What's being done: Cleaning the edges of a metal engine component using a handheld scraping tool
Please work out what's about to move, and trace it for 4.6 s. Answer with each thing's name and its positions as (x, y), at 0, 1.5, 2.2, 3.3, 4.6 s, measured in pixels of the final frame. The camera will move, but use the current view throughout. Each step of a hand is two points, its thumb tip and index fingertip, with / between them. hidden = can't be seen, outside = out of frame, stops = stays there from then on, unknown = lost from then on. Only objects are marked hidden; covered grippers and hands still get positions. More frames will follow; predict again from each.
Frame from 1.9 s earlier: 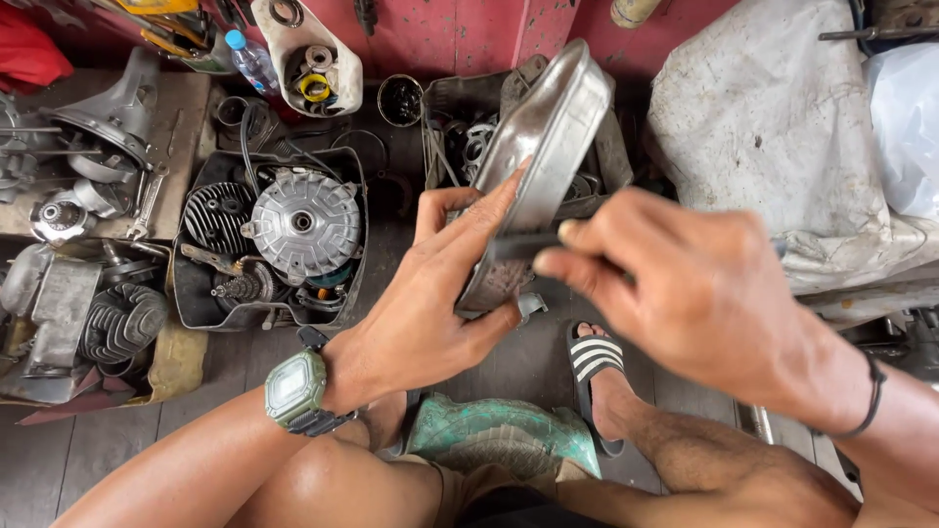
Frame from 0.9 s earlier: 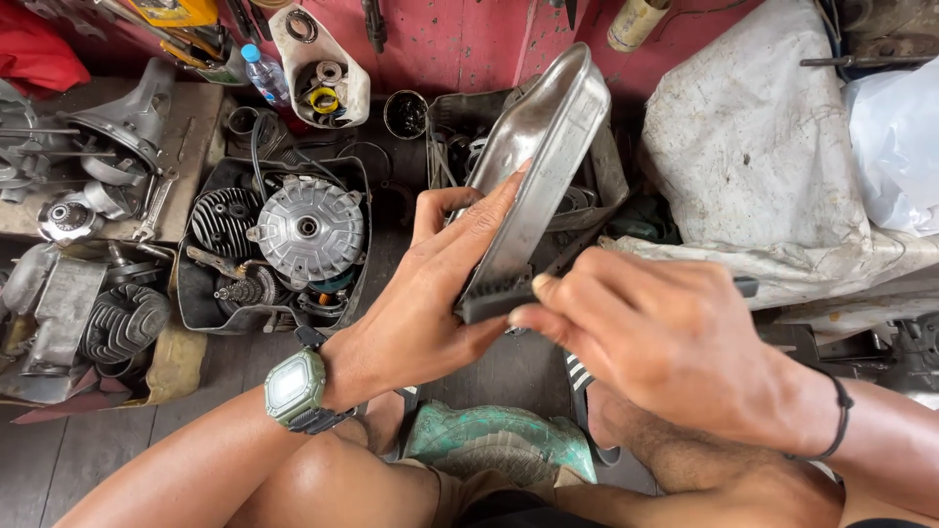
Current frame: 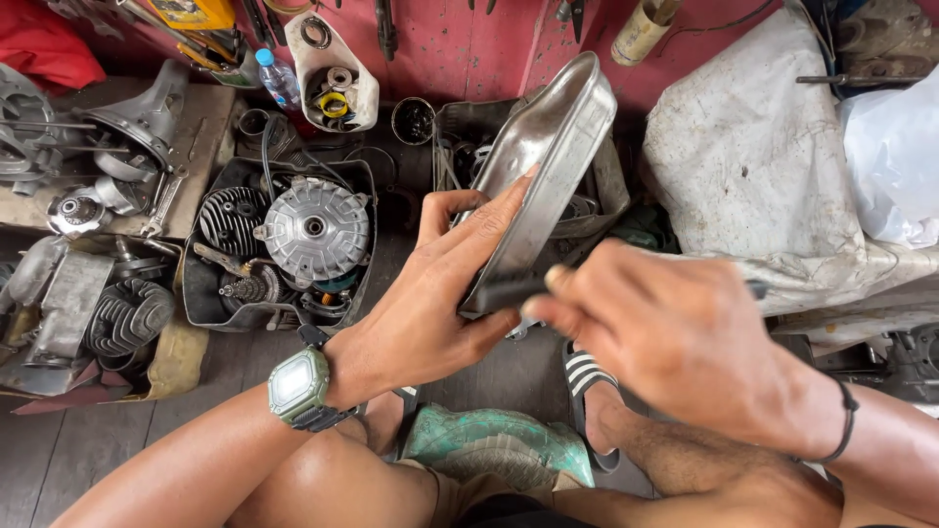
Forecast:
black-handled wire brush: (522, 292) (538, 247) (539, 250) (542, 255) (559, 230)
left hand: (521, 305)/(529, 182) (495, 306)/(521, 178) (505, 308)/(522, 180) stops
right hand: (533, 306)/(581, 291) (536, 287)/(577, 264) (540, 294)/(577, 268) (550, 283)/(595, 258) (566, 268)/(608, 244)

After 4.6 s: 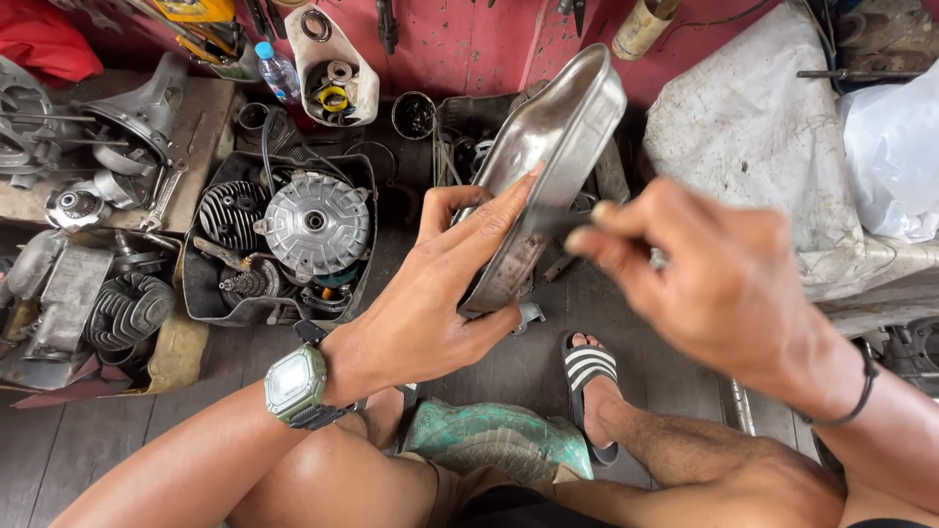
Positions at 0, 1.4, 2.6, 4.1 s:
shiny metal engine pan: (555, 161) (546, 161) (549, 153) (560, 189)
black-handled wire brush: (563, 221) (567, 211) (551, 239) (555, 255)
left hand: (506, 307)/(534, 182) (503, 306)/(531, 179) (500, 304)/(526, 175) (517, 311)/(553, 199)
right hand: (570, 259)/(612, 236) (568, 261)/(614, 231) (556, 270)/(599, 248) (549, 262)/(591, 241)

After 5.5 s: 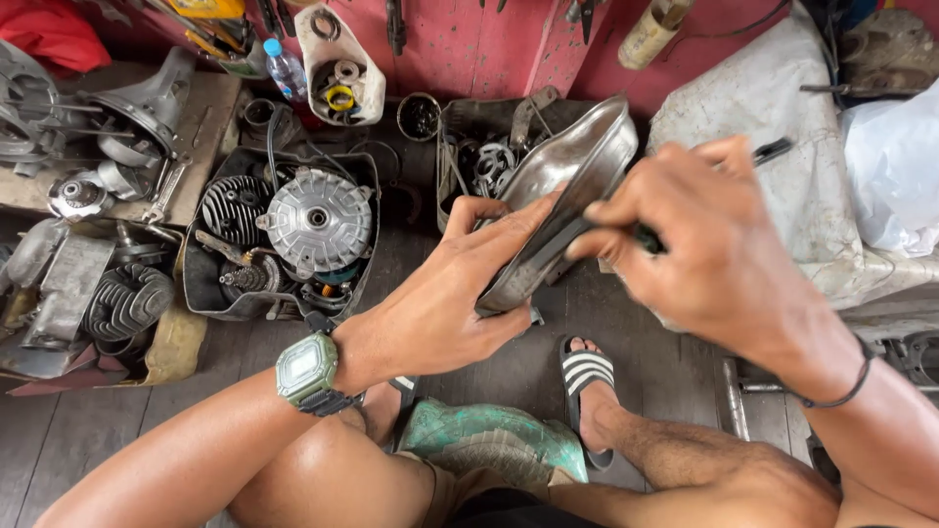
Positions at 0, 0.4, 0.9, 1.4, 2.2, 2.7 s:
black-handled wire brush: (569, 235) (560, 246) (549, 254) (571, 223) (548, 276) (580, 230)
right hand: (563, 248)/(605, 223) (558, 259)/(598, 238) (553, 258)/(589, 240) (568, 246)/(599, 232) (552, 270)/(583, 246) (574, 245)/(602, 217)

